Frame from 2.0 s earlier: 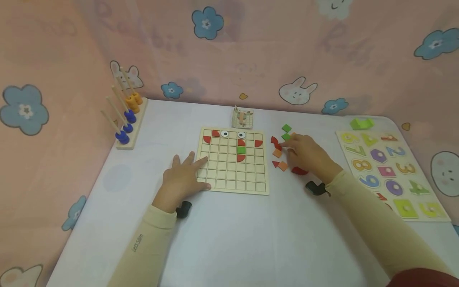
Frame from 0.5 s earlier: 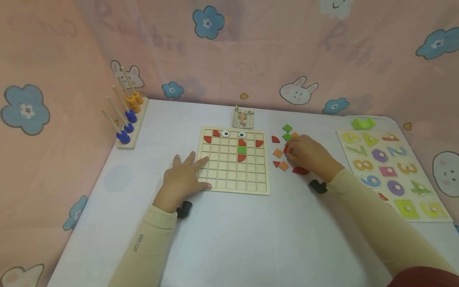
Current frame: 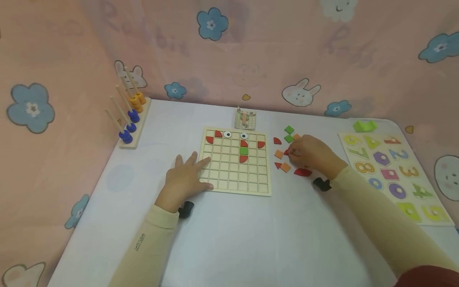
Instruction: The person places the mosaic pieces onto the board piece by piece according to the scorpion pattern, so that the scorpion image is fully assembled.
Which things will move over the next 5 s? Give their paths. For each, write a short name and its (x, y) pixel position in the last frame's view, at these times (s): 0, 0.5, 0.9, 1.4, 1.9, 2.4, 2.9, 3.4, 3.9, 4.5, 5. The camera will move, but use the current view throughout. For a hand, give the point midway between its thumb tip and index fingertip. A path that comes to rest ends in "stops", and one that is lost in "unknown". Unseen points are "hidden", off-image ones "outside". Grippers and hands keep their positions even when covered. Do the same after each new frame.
red quarter-circle tile: (287, 152) (257, 137) stops
red quarter-circle tile: (299, 172) (299, 172) (299, 172) (299, 172) (299, 172) (299, 171) (298, 172) (298, 171) (294, 168) (270, 157) (229, 141)
right hand: (294, 156) (266, 142) (260, 141) (272, 143) (300, 162) (305, 175) (305, 175) (306, 175) (299, 170) (274, 161) (236, 144)

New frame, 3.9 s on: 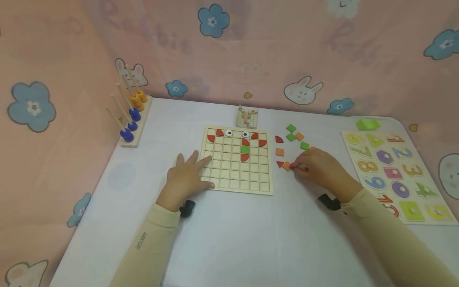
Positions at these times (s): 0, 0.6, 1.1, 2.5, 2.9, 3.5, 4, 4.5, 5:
red quarter-circle tile: (296, 167) (272, 156) (230, 140) stops
right hand: (300, 169) (275, 160) (237, 143) (276, 137) (285, 142) (283, 143) (286, 143) stops

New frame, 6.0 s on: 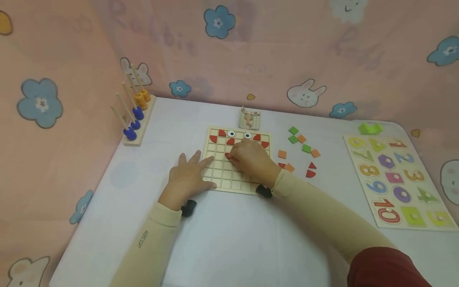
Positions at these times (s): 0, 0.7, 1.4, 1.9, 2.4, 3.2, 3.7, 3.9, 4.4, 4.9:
red quarter-circle tile: (311, 174) (311, 174) (311, 173) (310, 174) (305, 176) (262, 169) (238, 174) stops
right hand: (236, 159) (250, 155) (315, 172) (312, 176) (312, 178) (271, 172) (247, 175) (246, 176) (244, 177) (251, 183)

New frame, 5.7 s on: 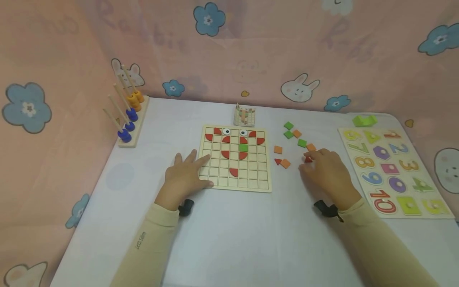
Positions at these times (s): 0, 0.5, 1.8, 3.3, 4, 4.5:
red triangle tile: (308, 159) (305, 163) (241, 173) stops
red triangle tile: (278, 161) (278, 161) (278, 161) (278, 163) (257, 179) (242, 183)
right hand: (308, 163) (309, 167) (249, 178) (286, 166) (265, 180) (249, 185)

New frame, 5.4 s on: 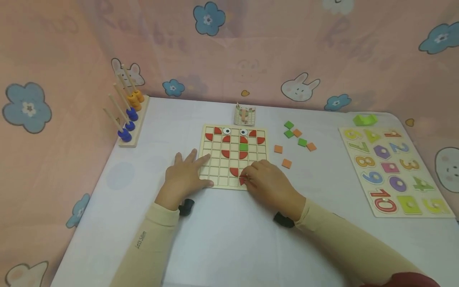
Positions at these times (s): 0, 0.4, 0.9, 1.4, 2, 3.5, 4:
green square tile: (302, 142) (302, 142) (302, 143) (299, 145) (239, 142) (225, 146) (225, 146)
right hand: (251, 179) (286, 161) (312, 145) (308, 148) (248, 146) (293, 138) (292, 146)

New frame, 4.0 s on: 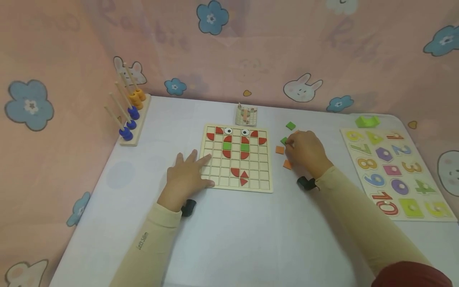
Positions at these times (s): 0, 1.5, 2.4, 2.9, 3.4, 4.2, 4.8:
green square tile: (285, 141) (253, 139) (254, 141) (254, 141) hidden hidden hidden
green square tile: (290, 126) (290, 126) (292, 125) (285, 125) (221, 135) stops
right hand: (294, 147) (263, 144) (295, 128) (291, 128) (230, 137) (227, 140) (240, 136)

